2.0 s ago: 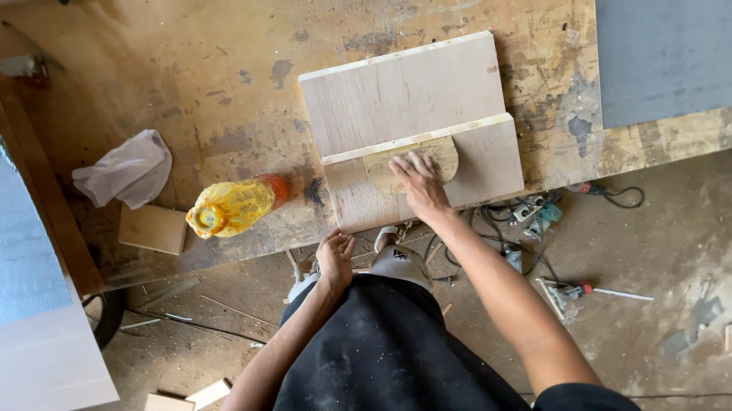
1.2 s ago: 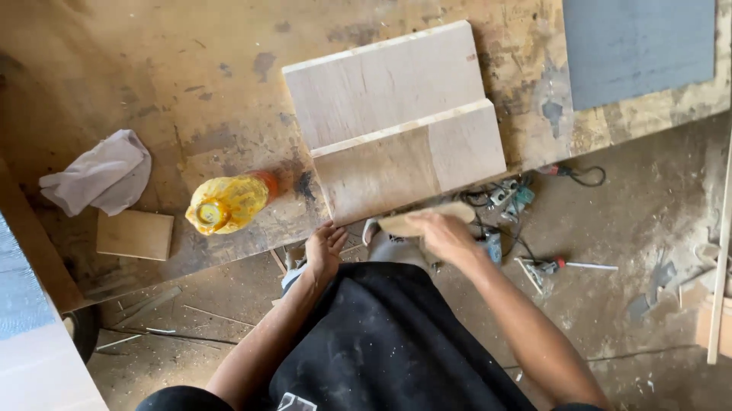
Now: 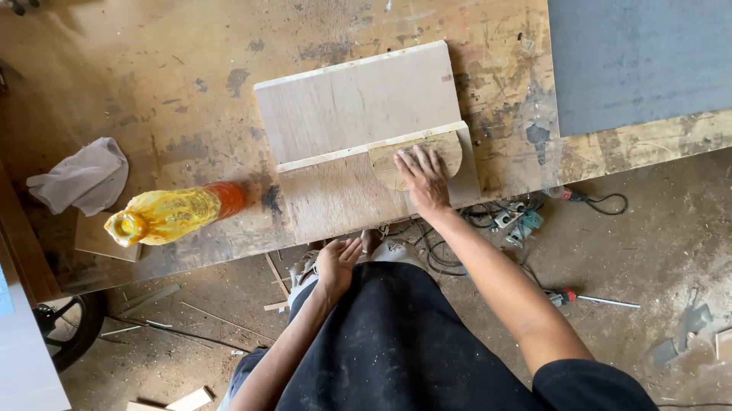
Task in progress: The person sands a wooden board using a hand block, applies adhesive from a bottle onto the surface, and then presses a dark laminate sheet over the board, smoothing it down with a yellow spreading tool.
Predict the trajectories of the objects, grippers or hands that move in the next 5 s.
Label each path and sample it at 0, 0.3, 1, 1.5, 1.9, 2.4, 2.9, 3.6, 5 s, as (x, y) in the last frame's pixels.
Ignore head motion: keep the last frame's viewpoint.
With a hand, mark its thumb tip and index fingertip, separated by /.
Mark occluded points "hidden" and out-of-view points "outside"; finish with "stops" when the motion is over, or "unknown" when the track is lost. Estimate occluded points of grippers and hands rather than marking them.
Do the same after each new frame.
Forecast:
yellow half-round glue spreader: (415, 160) (415, 159) (430, 204) (447, 170) (442, 150) (450, 166) (477, 220) (664, 197) (329, 188)
left hand: (346, 242)/(342, 240) (355, 233)/(357, 228) (355, 232)/(358, 228) (357, 234)/(360, 228) (363, 231)/(363, 227) (365, 224)/(365, 223) (366, 226)/(365, 224) (288, 217)/(293, 216) (306, 248)/(302, 239)
right hand: (415, 175)/(396, 157) (415, 175)/(396, 157) (432, 215)/(414, 214) (444, 185)/(423, 170) (439, 164)/(423, 150) (448, 181)/(429, 168) (477, 232)/(458, 225) (626, 214)/(706, 178) (327, 202)/(309, 186)

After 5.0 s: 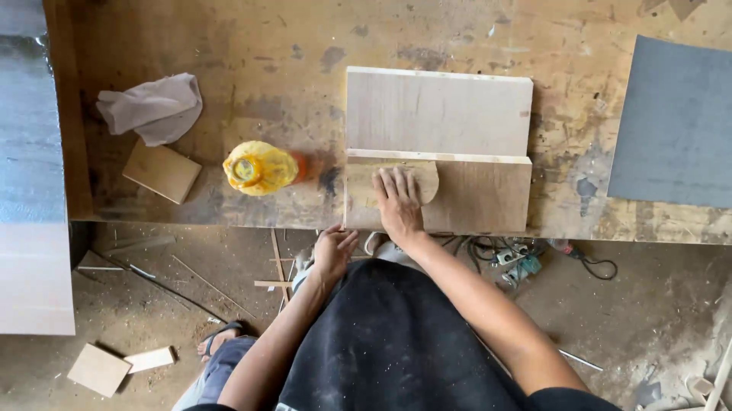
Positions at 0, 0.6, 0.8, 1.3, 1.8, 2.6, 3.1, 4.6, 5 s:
yellow half-round glue spreader: (392, 183) (376, 181) (377, 182) (377, 182) (384, 186) (388, 196) (392, 251) (445, 250) (486, 183)
left hand: (347, 233)/(341, 224) (344, 230)/(346, 218) (343, 230)/(346, 218) (341, 231)/(348, 219) (340, 232)/(346, 220) (337, 227)/(346, 220) (312, 224)/(317, 218) (376, 239)/(383, 233) (397, 232)/(404, 228)
right hand: (385, 196)/(375, 175) (369, 191)/(359, 171) (371, 191)/(358, 171) (372, 192)/(362, 173) (379, 199)/(368, 177) (383, 212)/(369, 192) (387, 255)/(375, 243) (440, 256)/(426, 244) (482, 199)/(470, 177)

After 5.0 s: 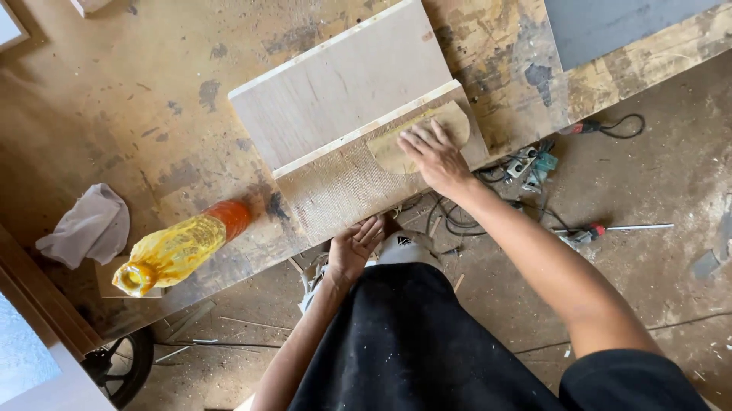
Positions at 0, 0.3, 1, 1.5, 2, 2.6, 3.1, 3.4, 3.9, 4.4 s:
yellow half-round glue spreader: (419, 138) (415, 130) (441, 196) (435, 122) (443, 138) (469, 159) (424, 136) (418, 126) (459, 193) (488, 166)
left hand: (361, 229)/(369, 219) (371, 224)/(377, 216) (372, 220)/(380, 214) (371, 222)/(378, 214) (372, 221)/(378, 213) (359, 235)/(361, 228) (301, 254)/(287, 250) (312, 241)/(303, 233) (311, 240)/(304, 232) (310, 219)/(299, 219)
right hand: (424, 156)/(400, 142) (415, 149)/(396, 135) (443, 210)/(423, 204) (437, 142)/(415, 125) (445, 154)/(422, 142) (475, 172)/(447, 156) (429, 153)/(407, 142) (420, 151)/(398, 135) (471, 221)/(443, 199) (495, 174)/(493, 165)

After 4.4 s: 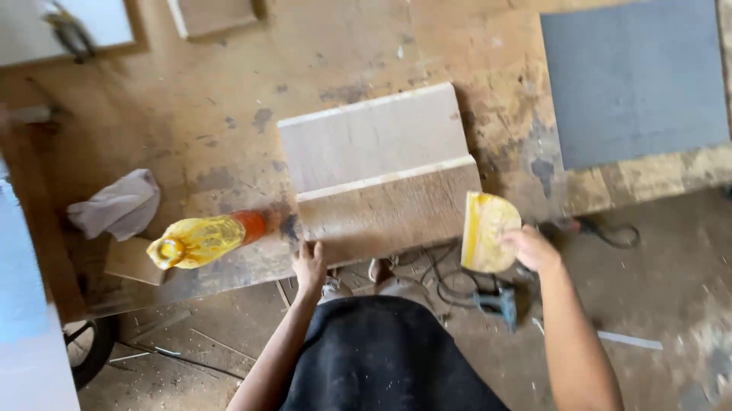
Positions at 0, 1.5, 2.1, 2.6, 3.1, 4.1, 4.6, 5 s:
yellow half-round glue spreader: (489, 232) (505, 169) outside outside (423, 27) (477, 217) (570, 187) (568, 190)
narrow plywood board: (391, 211) (382, 183) (297, 61) (307, 1) outside outside stops
wide pale plywood panel: (377, 158) (377, 158) (377, 158) (377, 158) (377, 158) (384, 177) (393, 171) (403, 172)
left hand: (320, 242)/(309, 240) (296, 215)/(297, 183) (293, 142)/(270, 131) (299, 72)/(297, 61) outside (321, 219)/(309, 228) (279, 204)/(291, 209) (301, 211)/(309, 212)
right hand: (495, 239)/(494, 232) (513, 171)/(515, 166) outside outside unknown

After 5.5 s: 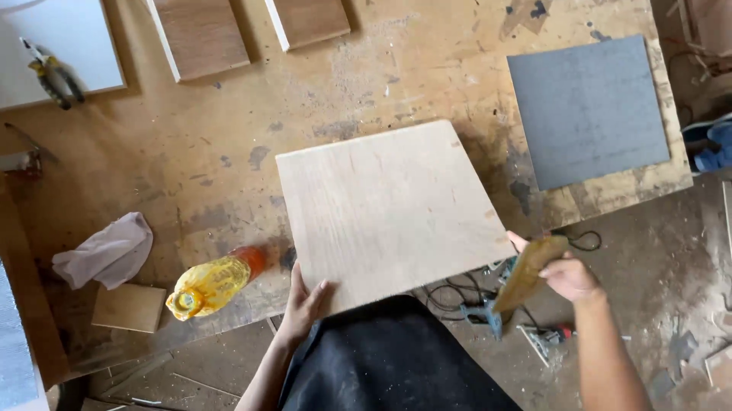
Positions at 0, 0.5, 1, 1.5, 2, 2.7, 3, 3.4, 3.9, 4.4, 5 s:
yellow half-round glue spreader: (530, 273) (542, 304) (585, 275) (606, 293) (572, 282) (466, 237) (473, 232) (512, 212) (499, 228) (503, 222) (503, 222)
wide pale plywood panel: (389, 215) (375, 201) (347, 221) (347, 221) (347, 221) hidden hidden hidden hidden hidden hidden
dark grey square laminate sheet: (588, 112) (588, 112) (588, 112) (596, 118) (461, 165) (375, 217) stops
left hand: (326, 283)/(313, 256) (345, 252)/(323, 227) (475, 224)/(478, 233) (537, 166)/(523, 162) (379, 198)/(374, 194) (310, 261)/(296, 254) (309, 259)/(294, 254) (313, 278)/(307, 276) (318, 281)/(308, 277) (318, 290)/(312, 281) (255, 280)/(201, 285)
right hand: (539, 273)/(531, 261) (550, 319)/(542, 276) (598, 281)/(578, 255) (599, 287)/(579, 268) (580, 275)/(572, 263) (473, 238)/(472, 221) (482, 234)/(479, 215) (521, 220)/(517, 197) (511, 238)/(510, 210) (513, 233)/(513, 207) (515, 233)/(514, 205)

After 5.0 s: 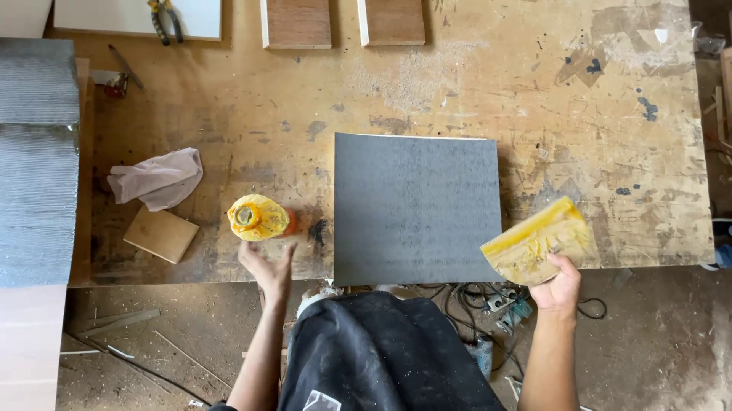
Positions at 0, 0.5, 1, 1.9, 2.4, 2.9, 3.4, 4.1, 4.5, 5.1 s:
yellow half-round glue spreader: (539, 242) (517, 233) (487, 232) (479, 235) (475, 233) (499, 235) (507, 197) (448, 212) (401, 206) (398, 201)
plastic bottle of amber glue: (261, 218) (261, 204) (286, 229) (287, 229) (287, 227) (337, 214) (398, 202) (247, 190) (234, 203) (234, 203)
left hand: (294, 241)/(246, 232) (291, 215)/(252, 194) (287, 248)/(282, 208) (295, 236)/(299, 211) (296, 234)/(298, 210) (339, 226)/(345, 204) (384, 223)/(393, 189) (273, 203)/(232, 181) (282, 228)/(234, 222) (346, 265)/(334, 266)
right hand: (550, 253)/(552, 229) (531, 233)/(529, 217) (503, 228)/(500, 217) (491, 232)/(490, 225) (488, 230)/(488, 222) (505, 236)/(516, 230) (513, 222)/(509, 203) (444, 222)/(435, 200) (410, 227)/(405, 208) (395, 217)/(400, 209)

